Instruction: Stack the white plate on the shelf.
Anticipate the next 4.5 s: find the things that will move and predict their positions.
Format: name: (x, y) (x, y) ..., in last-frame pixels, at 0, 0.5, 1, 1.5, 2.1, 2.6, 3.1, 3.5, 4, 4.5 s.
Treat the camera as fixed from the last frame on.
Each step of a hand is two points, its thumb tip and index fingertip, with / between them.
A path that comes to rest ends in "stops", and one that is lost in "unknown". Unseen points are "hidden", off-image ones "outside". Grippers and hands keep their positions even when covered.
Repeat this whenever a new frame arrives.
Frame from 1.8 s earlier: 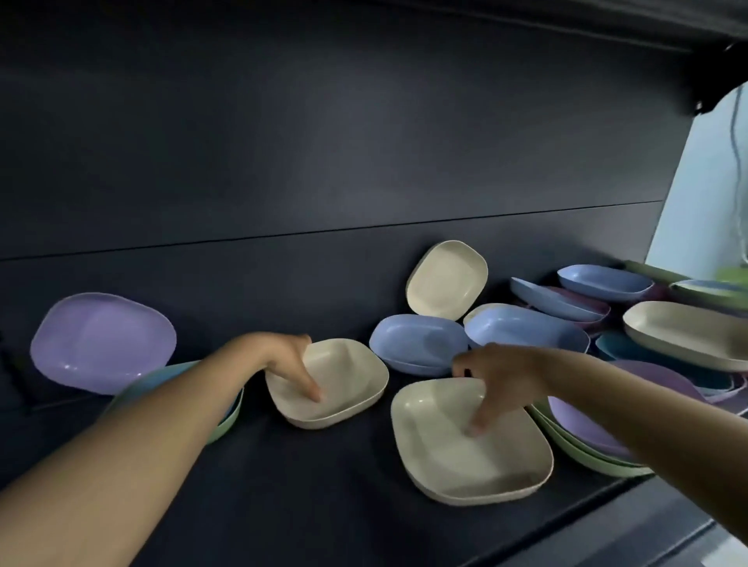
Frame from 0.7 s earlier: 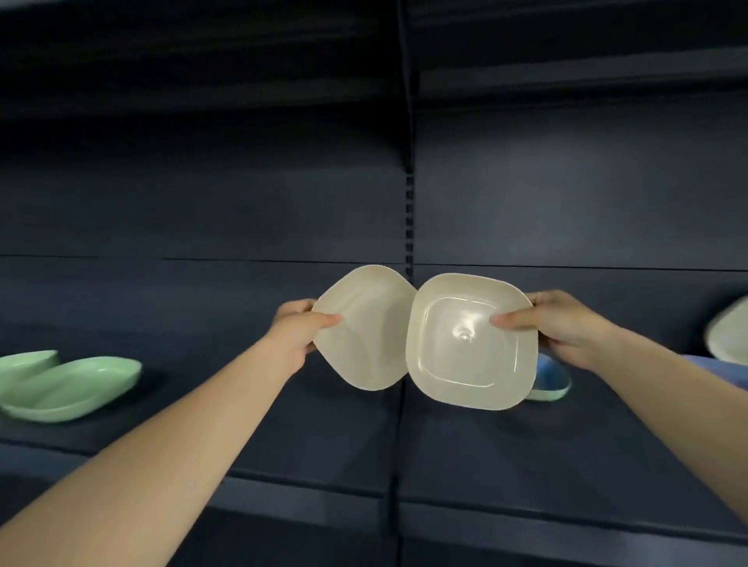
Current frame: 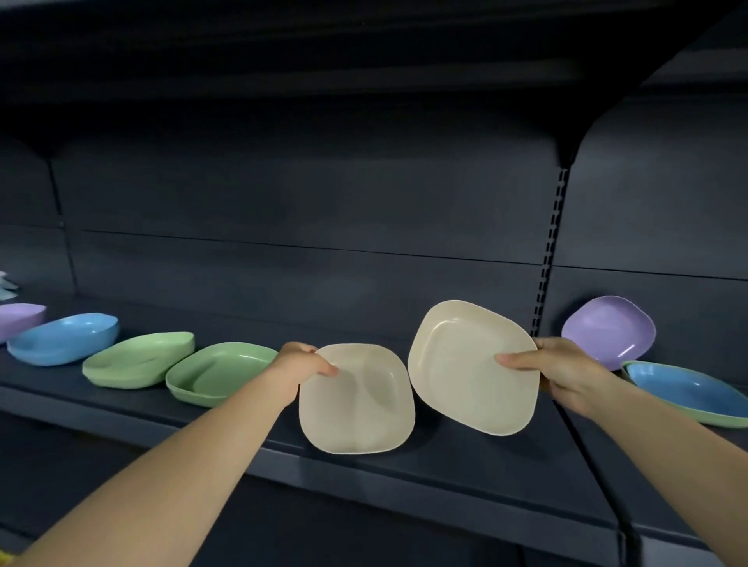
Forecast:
cream square plate: (356, 399) (354, 400) (358, 432) (360, 433) hidden hidden hidden hidden hidden hidden
cream square plate: (473, 367) (434, 376) (363, 393) (365, 394) (361, 387) stops
left hand: (342, 375)/(325, 359) (348, 352)/(352, 354) (351, 369)/(354, 355) (342, 392)/(361, 357) (395, 352)/(398, 330) (563, 339)/(556, 307) (593, 337)/(579, 341) (583, 342)/(587, 345) (584, 341)/(589, 342) (581, 337)/(583, 331)
right hand: (497, 361)/(495, 354) (454, 369)/(449, 359) (384, 379)/(381, 368) (388, 399)/(383, 375) (469, 381)/(488, 372) (722, 383)/(727, 359) (697, 388)/(744, 394) (713, 404)/outside (719, 383)/(727, 388) (734, 365)/(723, 366)

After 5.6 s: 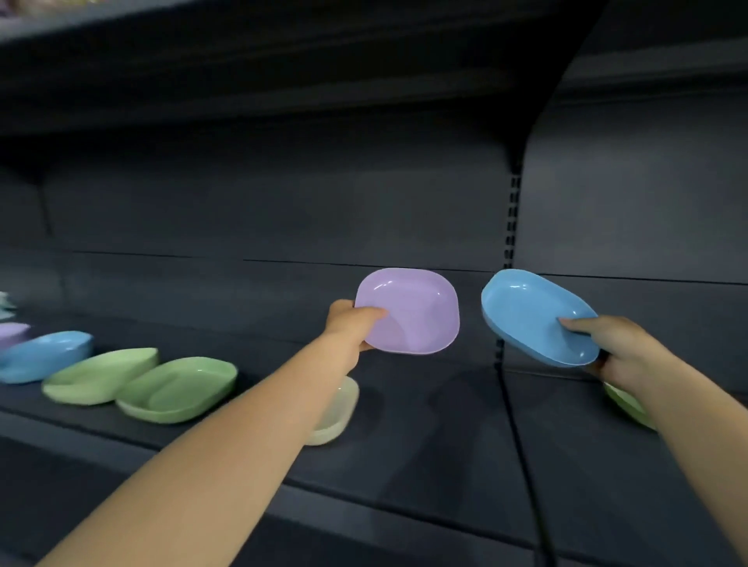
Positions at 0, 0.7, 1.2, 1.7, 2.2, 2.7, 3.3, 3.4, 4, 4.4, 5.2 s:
purple square plate: (408, 311) outside outside outside outside outside stops
bright blue square plate: (540, 318) (164, 303) (52, 283) (51, 336) (53, 349) (52, 354) (44, 354) stops
left hand: (383, 311)/(375, 307) outside outside outside outside outside outside/(25, 287) (5, 322)/(38, 290) (152, 399)/(193, 351) (379, 453)/(403, 396) (675, 397)/(619, 349)
right hand: (554, 322)/(557, 321) (174, 301)/(186, 297) (67, 278)/(74, 274) (74, 326)/(74, 325) (67, 347)/(78, 342) (59, 364)/(79, 354) (64, 320)/(91, 308) (63, 338)/(97, 320) (187, 494)/(255, 418) outside/(519, 519) outside

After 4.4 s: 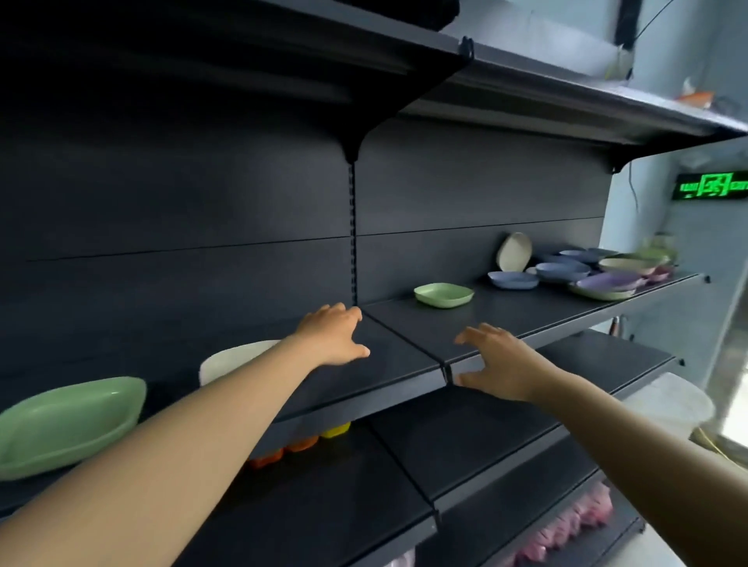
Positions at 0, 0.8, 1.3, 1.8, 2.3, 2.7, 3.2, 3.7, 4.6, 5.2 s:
green square plate: (443, 295) (443, 295) (445, 298) (441, 300) (444, 299) (448, 290) (394, 294) (246, 354) (82, 391) (87, 406)
light blue square plate: (513, 279) (513, 279) (513, 279) (512, 283) (509, 292) (499, 287) (439, 278) (324, 314) (258, 312) (272, 310)
left hand: (371, 345)/(361, 314) (449, 287)/(419, 272) (450, 304)/(411, 290) (447, 305)/(409, 292) (449, 303)/(411, 292) (443, 295)/(417, 281) (377, 303)/(361, 300) (222, 370)/(180, 363) (64, 392)/(33, 393) (60, 410)/(50, 406)
right hand: (450, 376)/(451, 334) (524, 277)/(524, 265) (514, 278)/(501, 266) (498, 286)/(485, 284) (491, 288)/(492, 287) (494, 275)/(483, 281) (446, 270)/(439, 270) (341, 303)/(333, 302) (266, 306)/(265, 307) (278, 306)/(278, 306)

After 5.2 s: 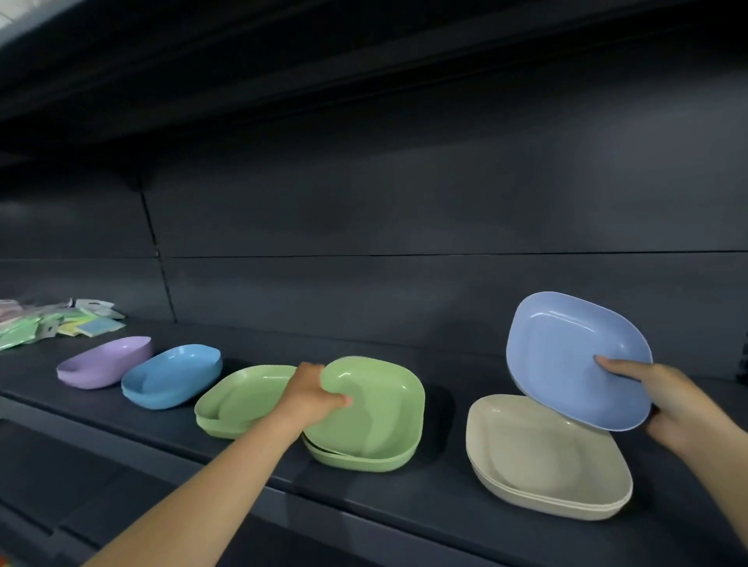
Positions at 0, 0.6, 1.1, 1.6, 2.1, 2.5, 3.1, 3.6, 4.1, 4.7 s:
green square plate: (365, 408) (387, 417) stops
light blue square plate: (579, 360) (577, 367) (652, 392) outside outside outside stops
left hand: (349, 400)/(344, 393) (372, 418)/(361, 384) (507, 364)/(486, 336) (729, 416)/(692, 369) (728, 477)/(670, 418) outside/(722, 398) unknown
right hand: (592, 359)/(592, 358) (593, 366)/(592, 362) (674, 392)/(674, 389) outside outside outside unknown

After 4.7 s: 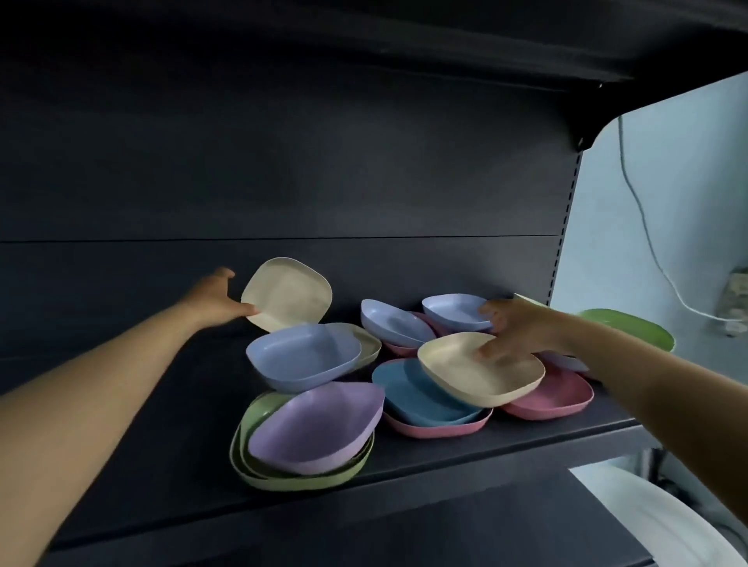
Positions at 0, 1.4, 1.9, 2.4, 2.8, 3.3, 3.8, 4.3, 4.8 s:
cream square plate: (286, 295) (258, 261) outside hidden hidden hidden outside outside hidden
cream square plate: (480, 368) (463, 332) (333, 324) outside outside outside outside outside outside
left hand: (260, 311)/(232, 274) (235, 258)/(222, 254) outside unknown
right hand: (472, 359)/(477, 312) (452, 307)/(464, 310) (356, 312)/(358, 303) outside outside outside outside outside outside

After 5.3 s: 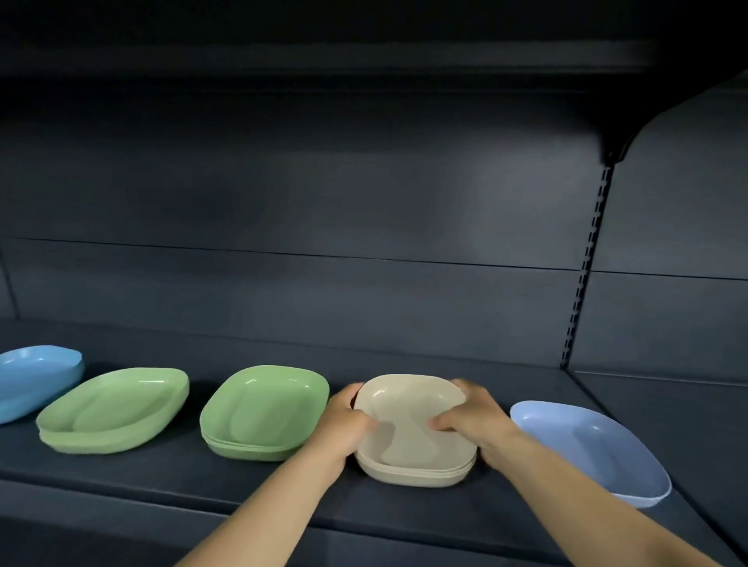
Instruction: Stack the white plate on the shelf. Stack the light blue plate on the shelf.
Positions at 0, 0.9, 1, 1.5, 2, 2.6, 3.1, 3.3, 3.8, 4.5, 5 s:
left hand: (371, 427)/(380, 391) (465, 380)/(459, 341) (523, 382)/(520, 340) outside outside outside outside outside outside outside outside
right hand: (429, 426)/(433, 399) (584, 406)/(580, 357) (680, 428)/(664, 364) outside unknown

